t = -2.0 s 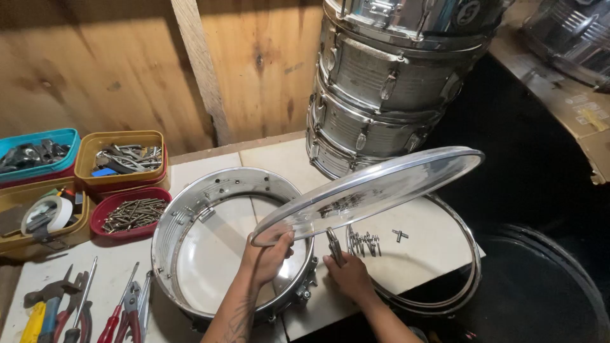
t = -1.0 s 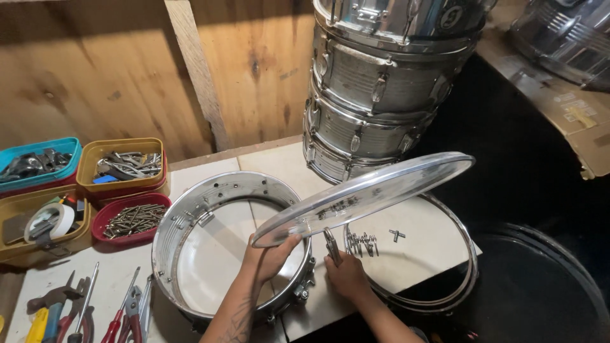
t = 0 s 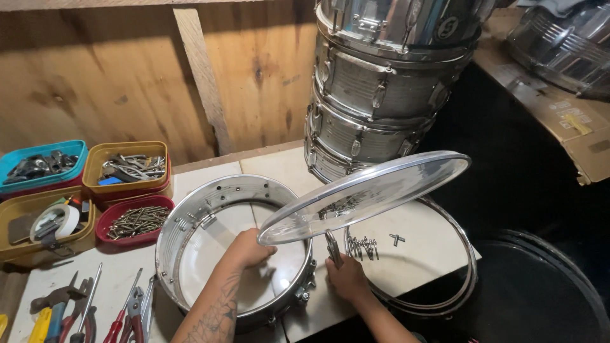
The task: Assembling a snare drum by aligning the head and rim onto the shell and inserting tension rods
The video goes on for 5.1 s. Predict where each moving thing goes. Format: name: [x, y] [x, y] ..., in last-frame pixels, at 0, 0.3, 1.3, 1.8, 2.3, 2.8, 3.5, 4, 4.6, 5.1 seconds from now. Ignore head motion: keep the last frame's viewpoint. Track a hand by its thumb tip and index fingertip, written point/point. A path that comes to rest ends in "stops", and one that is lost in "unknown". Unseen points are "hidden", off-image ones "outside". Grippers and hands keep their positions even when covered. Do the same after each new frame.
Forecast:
clear drum head with metal rim: [364, 197] [363, 198] [378, 223] [349, 176] [358, 187] [358, 189] [364, 196] [371, 209] [368, 199] [366, 198]
left hand: [272, 250]/[269, 254] [308, 244]/[302, 241] [298, 238]/[307, 230] [297, 228]/[304, 231] [298, 228]/[304, 239] [298, 228]/[305, 235] [298, 228]/[301, 241] [299, 232]/[302, 238] [295, 230]/[301, 235] [295, 229]/[299, 238]

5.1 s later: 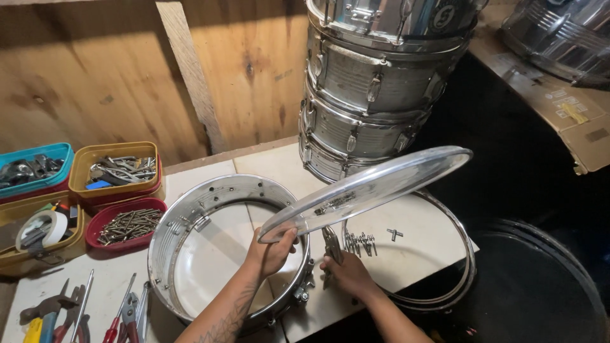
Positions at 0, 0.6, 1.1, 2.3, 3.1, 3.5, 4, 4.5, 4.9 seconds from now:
clear drum head with metal rim: [365, 194] [368, 196] [370, 198] [369, 195] [364, 208] [354, 209] [360, 209] [357, 198] [353, 195]
left hand: [293, 228]/[298, 237] [294, 229]/[299, 237] [294, 230]/[296, 241] [295, 260]/[287, 253] [301, 252]/[292, 238] [301, 238]/[297, 248] [298, 236]/[302, 241] [294, 236]/[302, 243] [292, 236]/[298, 239]

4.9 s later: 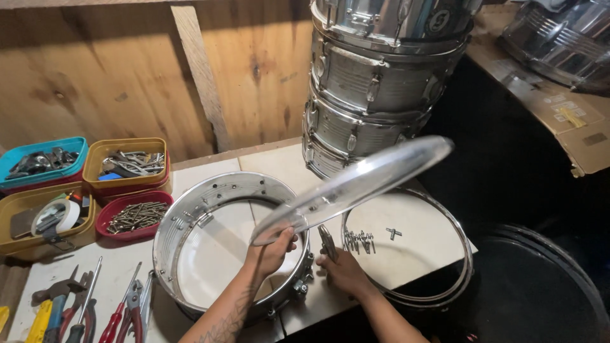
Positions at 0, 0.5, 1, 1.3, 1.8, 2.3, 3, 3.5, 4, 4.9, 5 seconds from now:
clear drum head with metal rim: [352, 191] [354, 194] [363, 206] [357, 194] [360, 199] [365, 211] [361, 203] [361, 203] [358, 198] [356, 195] [354, 194]

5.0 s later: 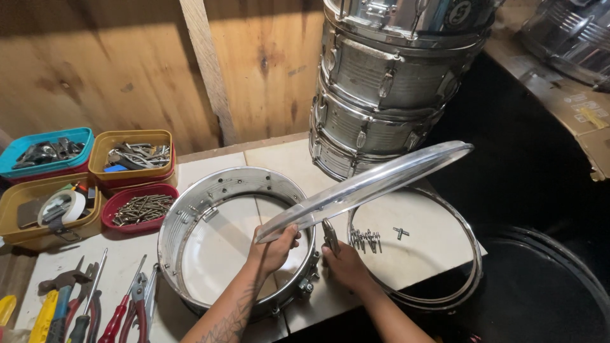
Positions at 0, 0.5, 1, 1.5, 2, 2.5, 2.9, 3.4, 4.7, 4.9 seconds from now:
clear drum head with metal rim: [363, 192] [375, 206] [377, 215] [374, 209] [366, 196] [366, 195] [372, 201] [375, 212] [374, 211] [363, 194]
left hand: [295, 224]/[299, 227] [291, 240]/[302, 226] [289, 239]/[301, 224] [291, 240]/[301, 224] [294, 224]/[299, 231] [294, 224]/[299, 228] [294, 226]/[301, 231] [301, 238]/[302, 222] [292, 236]/[299, 222] [293, 224]/[299, 227]

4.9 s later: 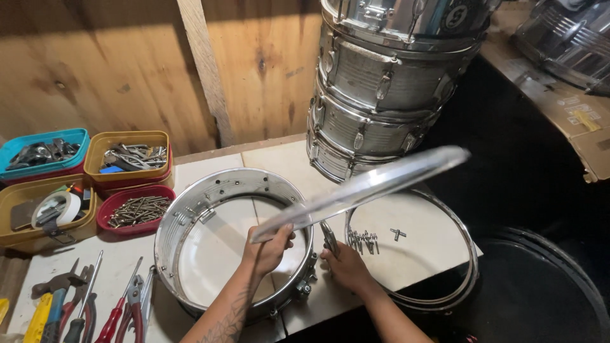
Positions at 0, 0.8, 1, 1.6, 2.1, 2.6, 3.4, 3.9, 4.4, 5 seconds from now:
clear drum head with metal rim: [360, 194] [367, 205] [368, 207] [369, 208] [369, 210] [366, 202] [374, 216] [376, 222] [373, 217] [365, 199]
metal locking pliers: [331, 242] [331, 243] [333, 244] [333, 244] [331, 246] [328, 243] [328, 252] [327, 268] [335, 252] [330, 239]
left hand: [290, 224]/[296, 227] [290, 230]/[299, 228] [289, 235]/[297, 225] [287, 239]/[297, 226] [286, 242]/[297, 227] [289, 228]/[297, 232] [293, 243]/[298, 226] [292, 241]/[298, 225] [289, 240]/[298, 224] [288, 227]/[296, 231]

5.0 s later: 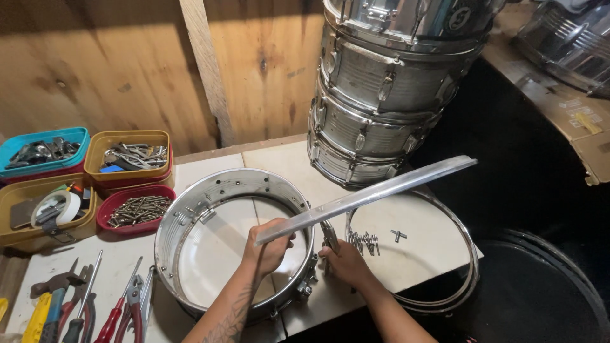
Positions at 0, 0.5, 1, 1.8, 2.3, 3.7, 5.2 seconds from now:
clear drum head with metal rim: [366, 200] [368, 202] [377, 219] [375, 221] [379, 228] [366, 196] [382, 215]
metal locking pliers: [331, 240] [332, 241] [337, 251] hidden hidden [332, 239] [335, 245]
left hand: [289, 228]/[297, 232] [287, 228]/[298, 228] [292, 240]/[299, 225] [294, 241]/[300, 226] [298, 237]/[298, 225] [293, 226]/[298, 234] [287, 240]/[302, 224]
right hand: [322, 250]/[325, 257] [324, 248]/[324, 258] [329, 247]/[327, 236] [332, 254]/[324, 251] [328, 247]/[330, 258] [325, 246]/[324, 254] [325, 246]/[324, 257]

